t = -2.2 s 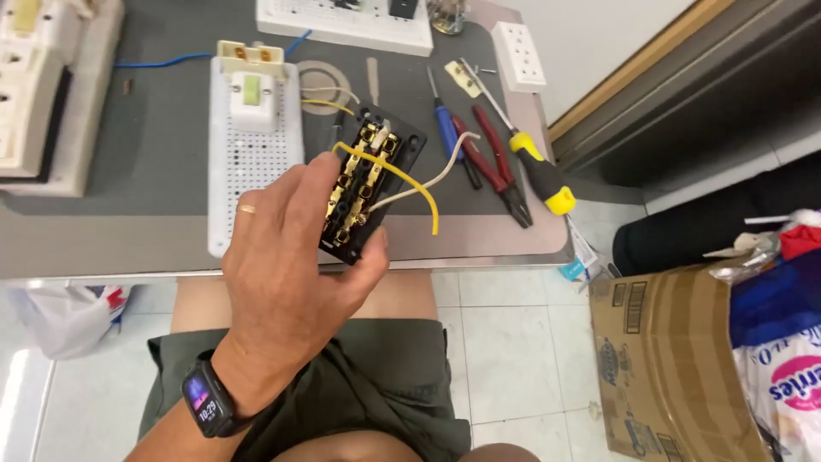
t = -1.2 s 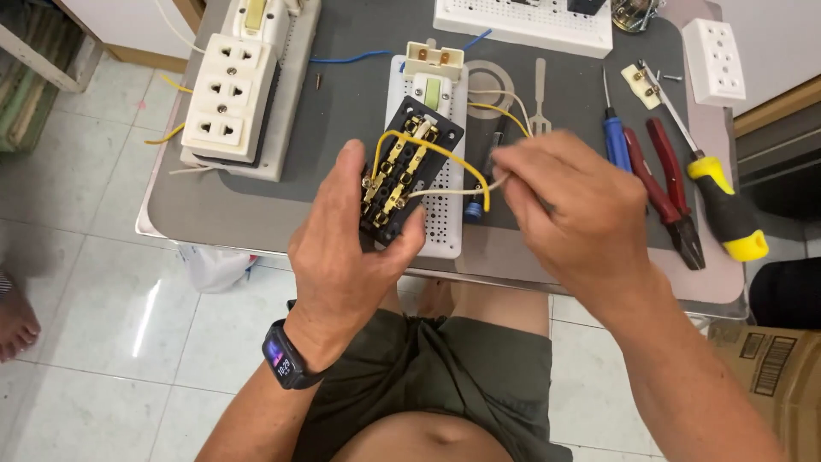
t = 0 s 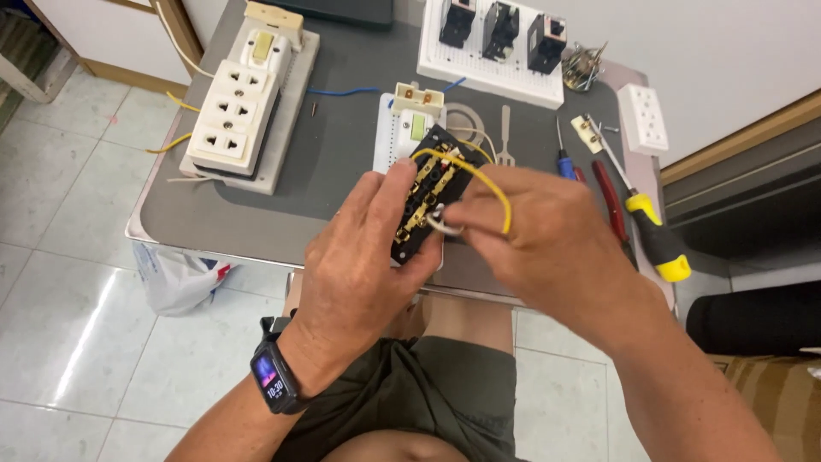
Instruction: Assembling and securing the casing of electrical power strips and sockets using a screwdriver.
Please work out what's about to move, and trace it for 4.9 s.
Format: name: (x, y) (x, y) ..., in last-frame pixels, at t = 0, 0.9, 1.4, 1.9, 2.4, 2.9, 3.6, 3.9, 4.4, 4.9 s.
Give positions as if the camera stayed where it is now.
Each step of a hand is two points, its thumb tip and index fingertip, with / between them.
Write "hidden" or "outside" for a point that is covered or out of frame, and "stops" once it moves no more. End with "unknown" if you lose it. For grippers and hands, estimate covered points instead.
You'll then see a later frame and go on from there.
black socket base with brass contacts and wires: (430, 193) (406, 184) (411, 182) (410, 176) (413, 185) (444, 179) (547, 226) (557, 244) (589, 252) (595, 283)
left hand: (428, 224)/(406, 169) (412, 209)/(366, 157) (405, 210)/(392, 184) (399, 216)/(391, 179) (395, 224)/(375, 175) (450, 231)/(389, 171) (590, 252)/(607, 222) (583, 305)/(647, 241) (540, 333)/(510, 351) (507, 377)/(497, 415)
right hand: (466, 210)/(448, 221) (448, 199)/(442, 202) (433, 203)/(416, 183) (426, 222)/(423, 203) (432, 214)/(429, 218) (488, 255)/(500, 198) (556, 231)/(533, 184) (562, 238)/(531, 187) (607, 268)/(581, 200) (615, 312)/(605, 233)

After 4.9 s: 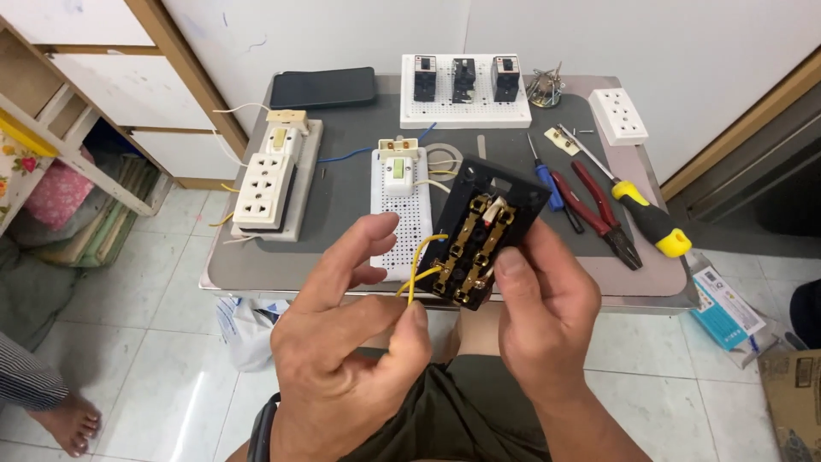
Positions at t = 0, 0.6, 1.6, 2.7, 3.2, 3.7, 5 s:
black socket base with brass contacts and wires: (478, 235) (470, 289) (461, 296) (449, 270) (451, 179) (368, 167) (382, 182)
left hand: (413, 306)/(410, 334) (417, 329)/(398, 363) (414, 338)/(440, 307) (379, 247)/(384, 256) (330, 166)/(317, 116) (375, 229)/(387, 138) (386, 236)/(403, 121)
right hand: (506, 256)/(504, 203) (501, 310)/(505, 251) (489, 289)/(456, 265) (474, 259)/(448, 237) (472, 186)/(480, 167) (422, 207)/(407, 192) (417, 220)/(414, 220)

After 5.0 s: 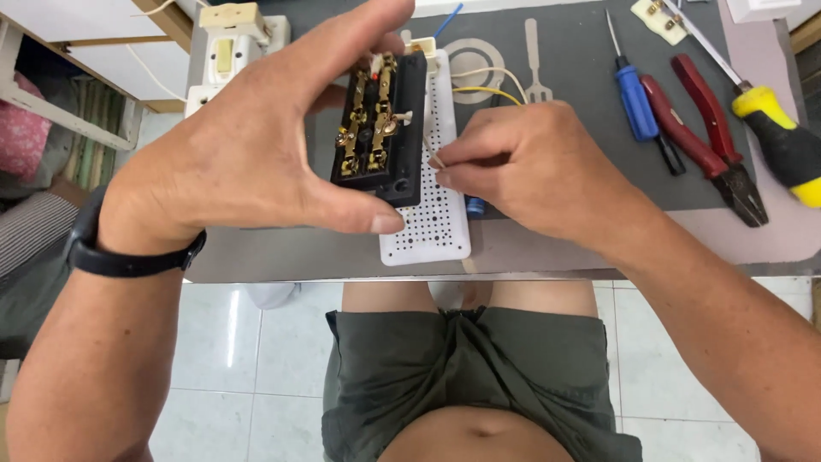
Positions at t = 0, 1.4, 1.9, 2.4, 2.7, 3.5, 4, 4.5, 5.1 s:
black socket base with brass contacts and wires: (381, 126) (398, 148) (468, 150) (509, 149) (485, 156) (420, 173) (361, 164) (361, 184) (369, 181)
left hand: (396, 226)/(410, 6) (421, 231)/(442, 57) (481, 210)/(468, 121) (491, 203)/(469, 123) (488, 195)/(458, 122) (443, 239)/(450, 106) (371, 225)/(388, 91) (369, 263)/(387, 115) (382, 259)/(392, 113)
right hand: (441, 176)/(436, 174) (447, 187)/(438, 194) (404, 211)/(445, 239) (404, 174)/(422, 210) (422, 174)/(416, 211) (456, 274)/(466, 265) (463, 287)/(467, 234) (424, 174)/(418, 177) (429, 187)/(428, 202)

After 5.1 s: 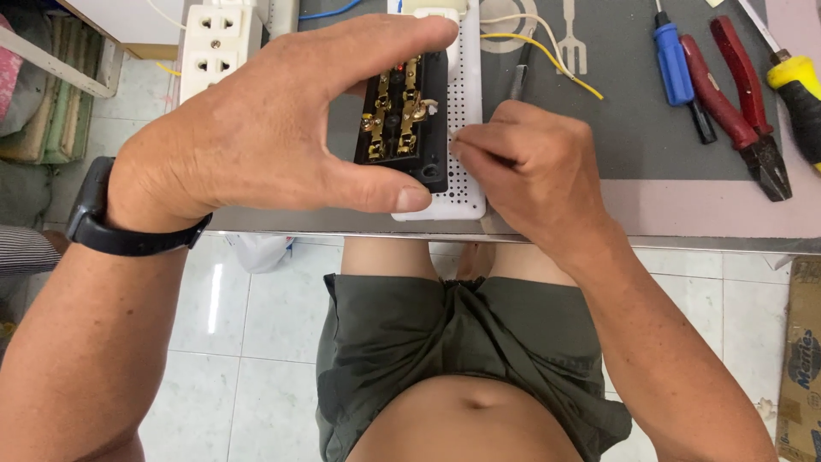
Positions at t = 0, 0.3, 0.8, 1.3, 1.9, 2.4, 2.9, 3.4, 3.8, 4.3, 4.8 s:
black socket base with brass contacts and wires: (403, 115) (400, 127) (410, 139) (416, 272) (408, 272) (424, 242) (451, 274) (460, 261) (463, 266) (459, 269) (458, 206)
white perforated board with switch and fuse holder: (449, 105) (449, 105) (449, 105) (461, 153) (465, 192) (460, 225) (468, 218) (468, 210) (466, 211) (467, 211) (477, 167)
left hand: (420, 197)/(446, 28) (413, 207)/(447, 44) (427, 206)/(442, 75) (437, 350)/(420, 200) (447, 318)/(396, 185) (460, 288)/(429, 168) (459, 338)/(480, 234) (454, 337)/(461, 228) (461, 338)/(458, 232) (464, 351)/(460, 240) (469, 280)/(450, 175)
right hand: (460, 133)/(458, 150) (459, 148)/(450, 137) (504, 215)/(525, 169) (493, 260)/(499, 218) (489, 275)/(485, 210) (468, 307)/(448, 263) (439, 306)/(442, 279) (427, 282)/(436, 279) (432, 272)/(451, 288) (440, 288)/(437, 264) (465, 302)/(476, 306)

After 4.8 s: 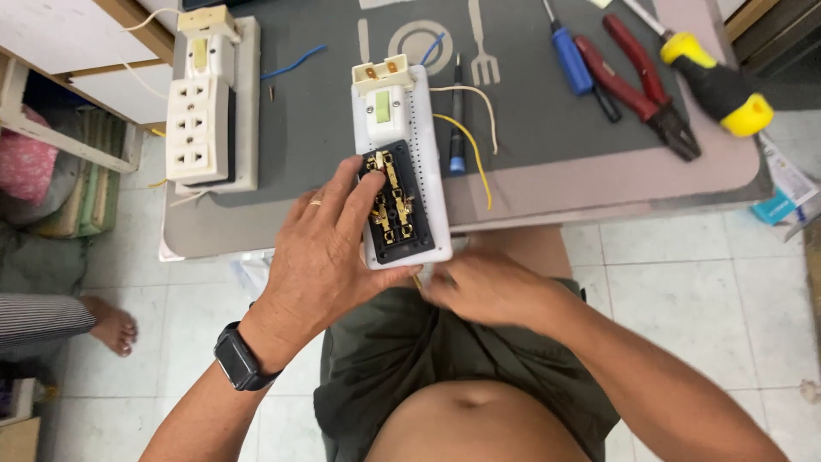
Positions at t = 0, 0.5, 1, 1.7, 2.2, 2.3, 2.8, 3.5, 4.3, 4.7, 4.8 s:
black socket base with brass contacts and wires: (394, 203) (397, 165) (400, 163) (395, 154) (398, 153) (396, 152) (394, 157) (397, 153) (396, 166) stops
white perforated board with switch and fuse holder: (400, 167) (393, 124) (393, 118) (395, 125) (393, 117) (393, 118) (396, 121) (397, 124) (394, 131) stops
left hand: (418, 268)/(379, 177) (427, 224)/(387, 136) (404, 220)/(382, 129) (390, 207)/(366, 109) (402, 215)/(368, 106) (404, 212)/(366, 105) (397, 211)/(369, 111) (401, 207)/(375, 108) (388, 225)/(376, 115) (393, 219)/(381, 122) (392, 227)/(383, 125)
right hand: (425, 292)/(440, 297) (424, 353)/(433, 309) (439, 208)/(450, 192) (453, 233)/(452, 213) (441, 195)/(449, 184) (442, 195)/(449, 185) (444, 191)/(447, 184) (435, 194)/(441, 185) (469, 218)/(469, 192) (628, 42)/(635, 17) (700, 15)/outside

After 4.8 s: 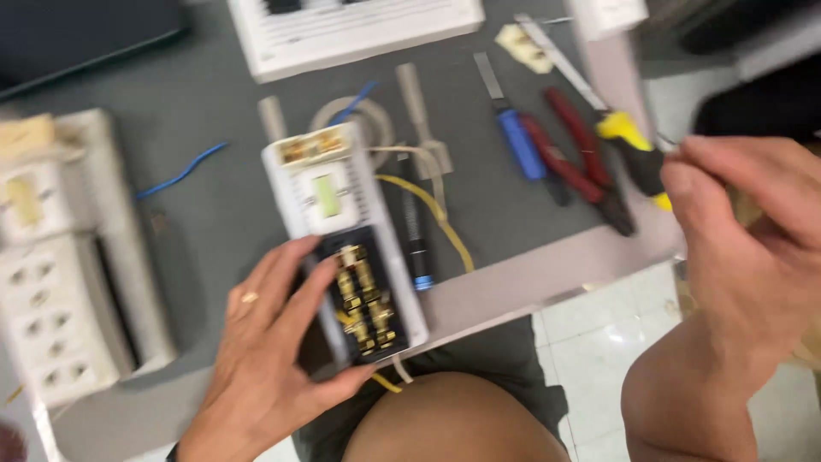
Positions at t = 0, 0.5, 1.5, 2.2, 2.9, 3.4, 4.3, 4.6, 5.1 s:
black precision screwdriver with blue cap: (414, 225) (414, 225) (414, 225) (414, 225) (414, 225) (531, 334) (471, 357) (415, 348) hidden
small silver screw: (557, 21) (557, 21) hidden (373, 360) (390, 351) (390, 351) (386, 348) (383, 351) hidden
left hand: (369, 370)/(335, 263) (361, 369)/(333, 267) (358, 373)/(314, 271) (360, 376)/(292, 254) (357, 381)/(306, 265) (353, 373)/(323, 280) (352, 377)/(319, 285) (350, 377)/(320, 284) (356, 381)/(321, 279)
right hand: (671, 160)/(682, 146) (596, 32)/(583, 20) (408, 345)/(425, 348) (387, 350)/(412, 353) (424, 319)/(411, 303) (538, 360)/(501, 322) (441, 415)/(498, 403) (416, 380)/(405, 387) (392, 436)/(388, 420)

